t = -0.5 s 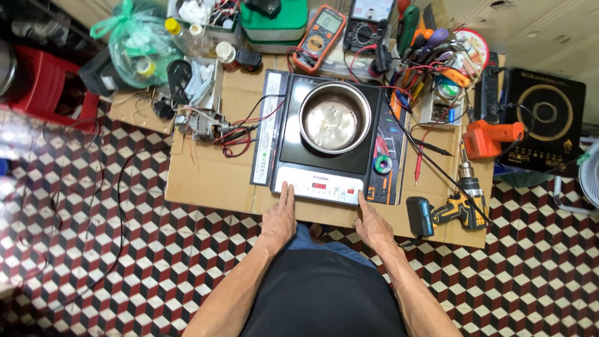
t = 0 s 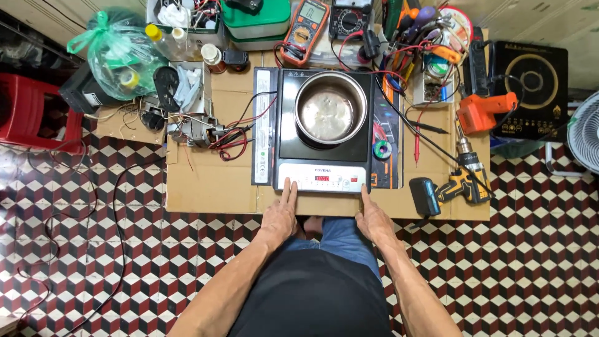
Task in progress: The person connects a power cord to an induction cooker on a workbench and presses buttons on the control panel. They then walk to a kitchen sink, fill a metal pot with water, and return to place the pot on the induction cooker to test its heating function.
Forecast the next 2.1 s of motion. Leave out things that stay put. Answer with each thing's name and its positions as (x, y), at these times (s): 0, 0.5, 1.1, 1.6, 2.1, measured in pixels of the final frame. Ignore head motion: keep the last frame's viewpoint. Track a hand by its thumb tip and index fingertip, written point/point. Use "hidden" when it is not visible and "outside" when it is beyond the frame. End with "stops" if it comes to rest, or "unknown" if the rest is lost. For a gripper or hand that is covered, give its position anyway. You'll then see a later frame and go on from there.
left hand: (289, 219)/(292, 182) (292, 221)/(292, 182) (291, 220)/(291, 182) (307, 209)/(299, 177) (290, 222)/(287, 193)

